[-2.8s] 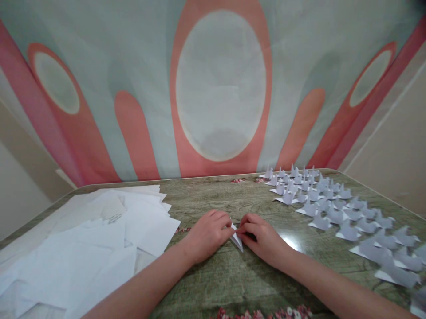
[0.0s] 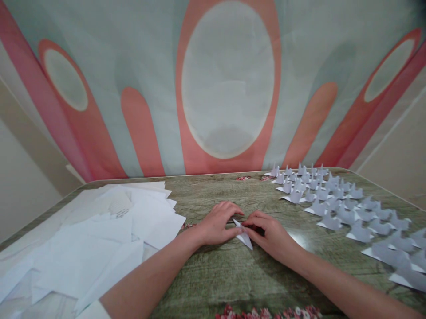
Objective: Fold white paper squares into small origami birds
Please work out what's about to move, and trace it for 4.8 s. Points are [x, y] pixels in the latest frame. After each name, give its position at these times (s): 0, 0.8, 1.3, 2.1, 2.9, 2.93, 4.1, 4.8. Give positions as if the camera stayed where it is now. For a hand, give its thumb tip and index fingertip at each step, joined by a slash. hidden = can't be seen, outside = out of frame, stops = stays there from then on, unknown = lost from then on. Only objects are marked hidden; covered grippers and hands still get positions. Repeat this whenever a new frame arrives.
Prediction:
partly folded white origami paper: [244, 235] [243, 237] [241, 235] [246, 217] [243, 218] [243, 219] [247, 220] [245, 226]
left hand: [244, 233]/[245, 217] [239, 235]/[233, 231] [240, 239]/[230, 237] [245, 224]/[243, 223] [245, 221]/[247, 220] [245, 222]/[247, 220] stops
right hand: [246, 229]/[240, 229] [248, 230]/[246, 235] [244, 234]/[245, 233] [253, 217]/[252, 218] [253, 225]/[250, 223] [253, 225]/[250, 223] [252, 226]/[246, 226] [250, 225]/[249, 227]

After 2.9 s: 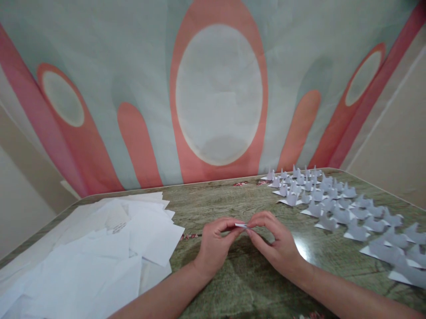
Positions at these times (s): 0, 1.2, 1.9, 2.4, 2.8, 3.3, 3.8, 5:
partly folded white origami paper: [242, 226] [246, 226] [245, 233] [246, 234] [246, 235] [245, 237] [242, 230] [243, 233]
left hand: [244, 229]/[246, 227] [243, 230]/[247, 229] [244, 230]/[246, 231] [245, 231]/[250, 231] [246, 232]/[251, 235] [244, 229]/[246, 235] [241, 223]/[244, 228] [246, 228]/[247, 233]
right hand: [252, 231]/[249, 230] [251, 233]/[246, 233] [249, 232]/[248, 234] [251, 231]/[250, 236] [250, 231]/[249, 237] [249, 229]/[252, 238] [246, 231]/[245, 236] [249, 236]/[250, 243]

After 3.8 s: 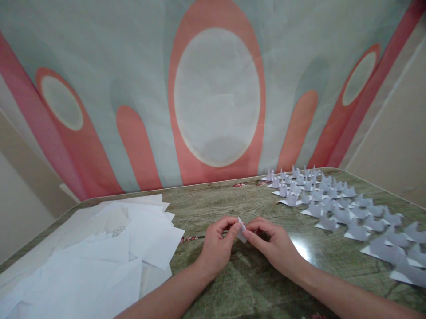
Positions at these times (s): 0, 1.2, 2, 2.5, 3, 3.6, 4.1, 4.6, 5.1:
partly folded white origami paper: [242, 231] [243, 235] [245, 233] [244, 229] [244, 230] [247, 236] [249, 238] [252, 242] [251, 242]
left hand: [240, 224]/[244, 229] [246, 230]/[247, 235] [249, 229]/[248, 233] [246, 229]/[247, 230] [245, 228]/[248, 228] [250, 234]/[250, 239] [251, 234]/[252, 240] [255, 239]/[255, 246] [255, 240]/[255, 246]
right hand: [246, 233]/[245, 238] [249, 237]/[251, 245] [249, 231]/[253, 241] [252, 226]/[252, 237] [250, 226]/[250, 235] [251, 231]/[250, 234] [251, 230]/[253, 239] [253, 228]/[257, 238] [254, 223]/[255, 234]

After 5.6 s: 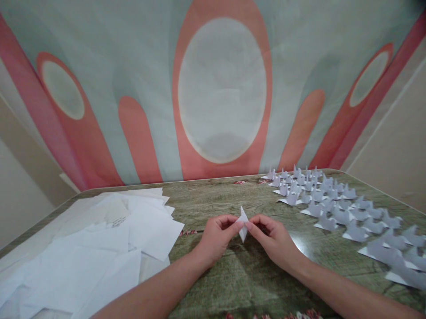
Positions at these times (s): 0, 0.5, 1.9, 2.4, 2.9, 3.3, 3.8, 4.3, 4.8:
left hand: [244, 223]/[245, 226] [251, 234]/[251, 242] [250, 236]/[244, 215] [248, 231]/[243, 216] [244, 226]/[246, 222] [247, 230]/[243, 225] [241, 234]/[249, 223] [246, 235]/[249, 222] [244, 225]/[248, 224]
right hand: [247, 224]/[247, 233] [249, 224]/[250, 233] [253, 215]/[250, 223] [253, 215]/[250, 224] [249, 219]/[248, 227] [247, 225]/[245, 232] [248, 222]/[248, 231] [247, 222]/[249, 232] [248, 224]/[244, 230]

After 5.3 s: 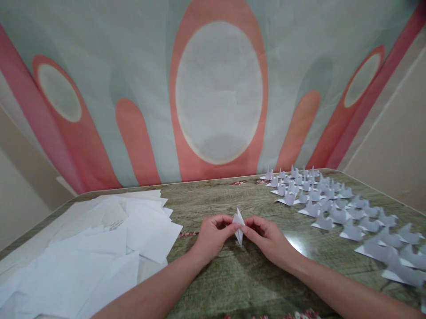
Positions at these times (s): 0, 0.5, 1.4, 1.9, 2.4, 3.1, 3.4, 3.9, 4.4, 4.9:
left hand: [241, 226]/[239, 226] [242, 227]/[233, 222] [242, 226]/[235, 221] [242, 224]/[235, 221] [239, 222]/[232, 216] [237, 219]/[231, 215] [237, 219]/[231, 215] [244, 226]/[235, 220] [240, 221]/[232, 217] [243, 224]/[239, 216]
right hand: [243, 228]/[243, 234] [243, 228]/[242, 235] [240, 233]/[245, 245] [239, 235]/[244, 247] [238, 237]/[245, 248] [238, 240]/[248, 252] [238, 240]/[247, 250] [240, 237]/[245, 247] [238, 237]/[248, 250] [245, 226]/[246, 234]

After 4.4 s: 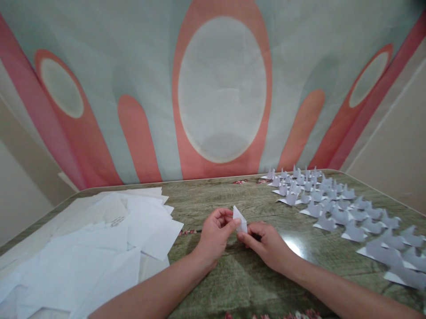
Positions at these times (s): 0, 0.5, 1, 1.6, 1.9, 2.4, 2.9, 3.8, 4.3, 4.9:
partly folded white origami paper: [240, 222] [240, 226] [245, 221] [241, 221] [241, 221] [242, 223] [245, 226] [248, 230] [249, 234] [249, 234]
left hand: [241, 220]/[234, 216] [244, 223]/[240, 215] [244, 222]/[244, 225] [242, 221]/[240, 226] [241, 220]/[240, 226] [242, 222]/[241, 227] [245, 226]/[243, 231] [244, 229]/[244, 237] [243, 231]/[244, 239] [245, 232]/[244, 240]
right hand: [239, 236]/[249, 249] [246, 225]/[247, 233] [251, 221]/[251, 230] [251, 222]/[248, 230] [251, 223]/[246, 230] [249, 225]/[247, 231] [246, 227]/[246, 233] [247, 226]/[247, 234] [247, 224]/[246, 229] [249, 223]/[249, 233]

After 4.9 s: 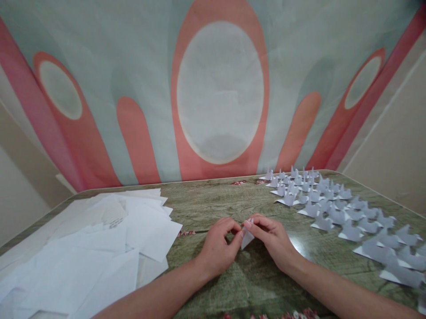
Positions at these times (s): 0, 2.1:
partly folded white origami paper: [248, 234] [245, 223]

